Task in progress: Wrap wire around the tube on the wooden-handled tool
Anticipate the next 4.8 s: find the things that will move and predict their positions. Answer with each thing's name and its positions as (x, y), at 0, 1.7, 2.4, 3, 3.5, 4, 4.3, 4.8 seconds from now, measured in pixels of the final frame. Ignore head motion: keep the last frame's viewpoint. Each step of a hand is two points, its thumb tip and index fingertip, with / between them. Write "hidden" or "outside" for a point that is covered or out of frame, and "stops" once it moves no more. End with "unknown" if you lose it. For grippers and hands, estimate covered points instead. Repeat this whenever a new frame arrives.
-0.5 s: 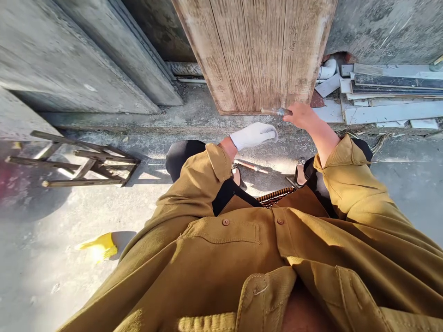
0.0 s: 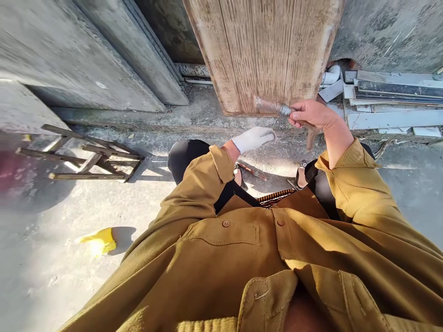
wooden-handled tool with wire-wrapped tube: (288, 111) (291, 119) (286, 152) (290, 125) (284, 156) (290, 104) (289, 130) (281, 137)
left hand: (274, 136)/(274, 143) (275, 148)/(277, 148) (268, 143)/(269, 143) (274, 147)/(277, 149) (271, 145)/(274, 147) (276, 149)/(280, 151) (270, 142)/(273, 144) (275, 147)/(276, 151)
right hand: (284, 121)/(292, 123) (285, 127)/(293, 131) (289, 156)/(293, 156) (288, 130)/(292, 131) (288, 158)/(294, 159) (287, 108)/(290, 115) (288, 136)/(292, 134) (283, 141)/(289, 143)

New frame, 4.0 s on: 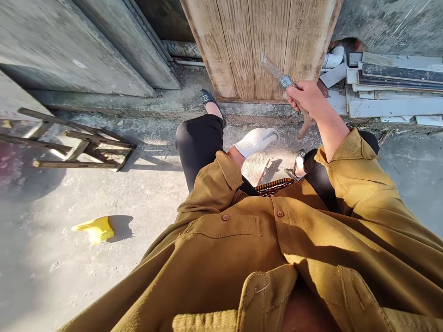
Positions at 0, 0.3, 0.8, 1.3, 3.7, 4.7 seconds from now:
wooden-handled tool with wire-wrapped tube: (289, 86) (287, 117) (278, 123) (283, 141) (280, 99) (278, 114)
left hand: (273, 137)/(277, 140) (266, 129)/(269, 131) (271, 135)/(273, 139) (264, 130)/(268, 133) (271, 133)/(274, 138) (271, 129)/(271, 135)
right hand: (286, 91)/(289, 98) (286, 123)/(290, 122) (280, 128)/(286, 129) (289, 143)/(295, 142) (279, 108)/(286, 112) (276, 125)/(283, 123)

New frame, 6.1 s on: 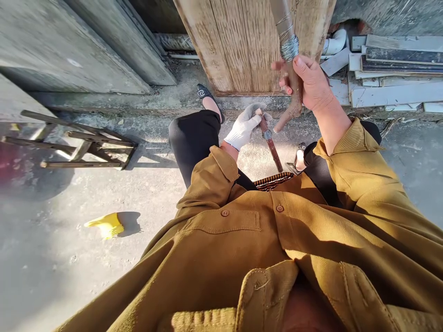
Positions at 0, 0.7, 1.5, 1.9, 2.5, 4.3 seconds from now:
wooden-handled tool with wire-wrapped tube: (290, 53) (290, 60) (291, 57) (289, 52) (342, 39) (284, 103)
reddish stick with wire coil: (271, 143) (251, 147) (255, 143) (257, 152) (253, 140) (256, 144)
left hand: (265, 114)/(266, 108) (259, 109)/(268, 106) (260, 112)/(264, 100) (279, 123)/(274, 103) (263, 108)/(259, 101) unknown
right hand: (291, 56)/(286, 66) (284, 61)/(289, 74) (280, 82)/(288, 72) (277, 70)/(280, 61) (330, 47)/(331, 42) (290, 117)/(287, 114)

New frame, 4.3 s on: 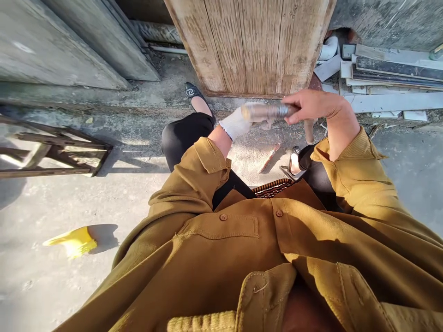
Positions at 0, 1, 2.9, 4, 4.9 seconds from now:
wooden-handled tool with wire-wrapped tube: (285, 111) (296, 55) (290, 134) (274, 88) (287, 123)
right hand: (290, 125)/(288, 122) (296, 69)/(297, 68) (294, 131)/(284, 128) (263, 92)/(267, 98) (290, 128)/(285, 127)

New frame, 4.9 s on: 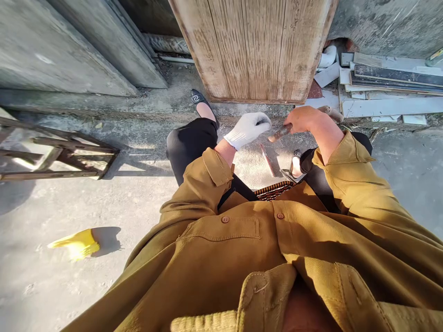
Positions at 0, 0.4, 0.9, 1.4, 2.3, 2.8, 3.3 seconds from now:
wooden-handled tool with wire-wrapped tube: (289, 127) (283, 107) (292, 123) (281, 116) (280, 146) (281, 99) (278, 106)
left hand: (267, 128)/(270, 129) (269, 125)/(271, 127) (265, 128)/(267, 133) (267, 128)/(268, 134) (264, 124)/(265, 127) (271, 134)/(271, 140) (263, 125)/(263, 129)
right hand: (291, 132)/(286, 131) (283, 118)/(282, 117) (293, 128)/(293, 129) (285, 123)/(286, 127) (287, 146)/(286, 147) (281, 107)/(282, 107) (271, 120)/(278, 124)

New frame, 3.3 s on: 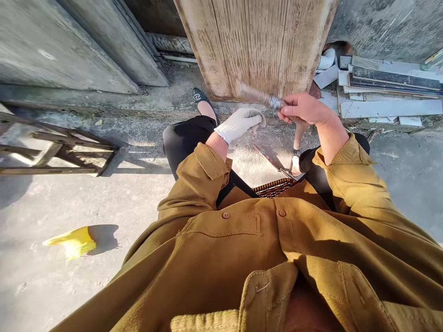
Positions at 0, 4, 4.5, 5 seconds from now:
wooden-handled tool with wire-wrapped tube: (278, 103) hidden (283, 128) hidden
left hand: (264, 122)/(263, 126) (261, 124)/(262, 129) (268, 131)/(267, 136) (268, 131)/(265, 135)

